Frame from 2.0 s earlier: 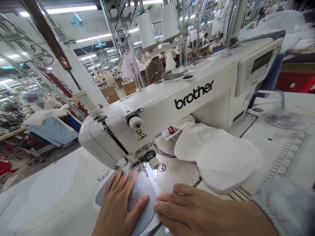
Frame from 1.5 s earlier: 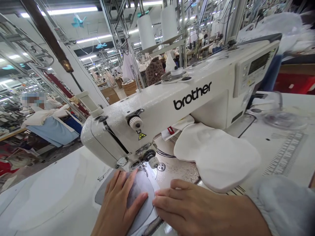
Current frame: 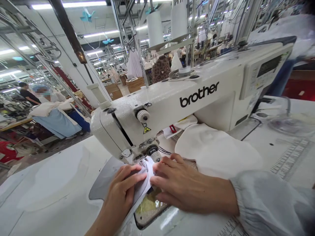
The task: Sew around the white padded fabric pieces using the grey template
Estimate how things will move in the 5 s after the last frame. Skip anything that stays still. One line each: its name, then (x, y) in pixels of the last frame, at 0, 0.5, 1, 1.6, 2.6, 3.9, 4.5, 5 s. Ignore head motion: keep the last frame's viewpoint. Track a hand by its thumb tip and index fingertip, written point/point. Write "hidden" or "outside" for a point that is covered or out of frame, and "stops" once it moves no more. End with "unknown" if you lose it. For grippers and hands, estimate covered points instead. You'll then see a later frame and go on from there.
grey template: (116, 185) (114, 186) (110, 190) (111, 196) (115, 197) (120, 203) (121, 207) (122, 206)
white padded fabric piece: (120, 189) (118, 189) (114, 194) (115, 199) (119, 198) (124, 205) (124, 210) (125, 209)
left hand: (134, 176)/(146, 177) (134, 181)/(145, 174) (133, 182)/(144, 175) (134, 184)/(143, 171) (137, 187)/(142, 172) (139, 185)/(142, 170) (139, 188)/(141, 170) (141, 191)/(142, 172)
right hand: (156, 197)/(159, 186) (156, 194)/(155, 185) (156, 192)/(157, 185) (156, 192)/(158, 184) (155, 196)/(159, 182) (159, 193)/(163, 182) (166, 216)/(162, 209) (165, 216)/(166, 210)

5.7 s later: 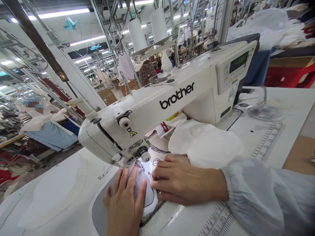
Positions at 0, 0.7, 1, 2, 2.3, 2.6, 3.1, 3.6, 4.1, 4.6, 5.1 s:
grey template: (121, 203) (117, 197) (115, 196) (115, 197) (115, 198) (116, 196) (114, 197) (111, 199) (110, 204) (112, 210) (118, 207)
white padded fabric piece: (123, 205) (120, 199) (120, 197) (119, 197) (118, 199) (118, 198) (116, 199) (113, 202) (112, 206) (114, 212) (120, 208)
left hand: (137, 180)/(135, 168) (133, 173)/(133, 168) (131, 175)/(131, 168) (131, 178)/(132, 171) (133, 176)/(133, 171) (131, 176)/(132, 171) (132, 182)/(142, 179) (134, 184)/(143, 176) (132, 184)/(141, 173) (133, 185)/(140, 173) (132, 186)/(141, 173)
right hand: (159, 198)/(158, 191) (155, 195)/(152, 181) (154, 193)/(159, 183) (156, 185)/(159, 186) (155, 184)/(158, 185) (153, 184)/(156, 185) (153, 185)/(155, 185) (153, 185)/(156, 182) (155, 183)/(154, 180) (155, 183)/(156, 182) (153, 183)/(157, 181)

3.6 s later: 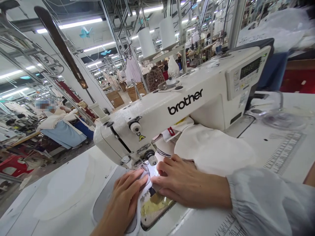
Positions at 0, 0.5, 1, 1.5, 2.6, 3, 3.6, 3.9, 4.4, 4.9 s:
grey template: (117, 200) (116, 205) (118, 211) (124, 208) (133, 208) (137, 208) (141, 209) (142, 214) (143, 216) (141, 207)
white padded fabric piece: (120, 203) (118, 207) (120, 213) (126, 209) (135, 210) (138, 209) (143, 211) (144, 215) (145, 218) (143, 209)
left hand: (139, 187)/(148, 180) (138, 186)/(147, 176) (138, 188)/(146, 175) (137, 189)/(146, 176) (141, 191)/(144, 175) (143, 191)/(145, 176) (145, 190)/(144, 175) (145, 193)/(145, 175) (147, 187)/(145, 174) (143, 179)/(143, 171)
right hand: (159, 190)/(161, 186) (160, 188)/(159, 184) (160, 187)/(161, 186) (159, 187)/(163, 186) (157, 209)/(157, 189) (158, 206)/(162, 189) (170, 202)/(168, 203) (170, 202)/(168, 204) (169, 193)/(167, 197) (164, 184)/(161, 185)

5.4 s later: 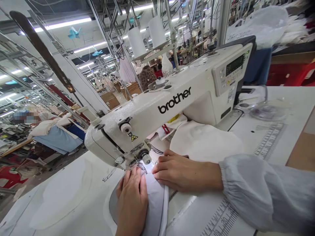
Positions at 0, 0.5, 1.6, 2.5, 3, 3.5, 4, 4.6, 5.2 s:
grey template: (138, 202) (134, 199) (133, 193) (128, 186) (126, 183) (125, 183) (124, 181) (120, 186) (120, 189)
white padded fabric piece: (139, 204) (135, 201) (134, 196) (129, 188) (126, 186) (125, 185) (124, 183) (121, 189) (121, 190)
left hand: (140, 176)/(140, 168) (140, 175)/(142, 171) (139, 176)/(138, 169) (140, 171)/(134, 186) (143, 177)/(140, 171) (141, 173)/(137, 185) (139, 176)/(142, 175) (139, 175)/(142, 173) (135, 181)/(143, 174)
right hand: (159, 179)/(162, 183) (155, 184)/(160, 185) (154, 191)/(158, 186) (153, 201)/(154, 189) (154, 198)/(156, 190) (152, 193)/(153, 186) (151, 191)/(154, 186) (162, 178)/(155, 182) (159, 179)/(154, 183)

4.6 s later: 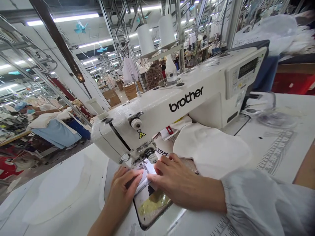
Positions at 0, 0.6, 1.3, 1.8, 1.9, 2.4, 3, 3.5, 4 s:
grey template: (121, 185) (120, 187) (115, 198) (115, 200) (115, 201) (118, 207) (124, 213) stops
white padded fabric piece: (122, 187) (121, 189) (117, 200) (117, 201) (117, 203) (120, 208) (126, 215) (126, 222) (126, 222)
left hand: (140, 174)/(144, 173) (136, 180)/(144, 174) (136, 185)/(143, 175) (138, 187)/(144, 174) (139, 187)/(145, 174) (140, 190)/(144, 175) (141, 183)/(143, 172) (144, 186)/(143, 173) (149, 200)/(146, 177)
right hand: (164, 179)/(157, 183) (161, 180)/(156, 184) (166, 178)/(159, 182) (162, 182)/(159, 187) (163, 182)/(160, 187) (162, 182)/(161, 187) (164, 178)/(161, 182) (171, 214)/(171, 225) outside

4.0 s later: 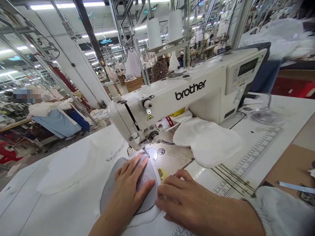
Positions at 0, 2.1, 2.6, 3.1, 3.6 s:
grey template: (128, 186) (76, 189) stops
white padded fabric piece: (130, 191) (134, 183) (133, 177) (127, 171) (124, 168)
left hand: (149, 178)/(147, 160) (138, 188)/(139, 174) (147, 176)/(149, 164) (142, 160)/(143, 154) (144, 170)/(152, 165)
right hand: (170, 209)/(160, 207) (158, 197)/(166, 206) (162, 190)/(166, 197) (155, 178)/(159, 175) (156, 178)/(155, 173)

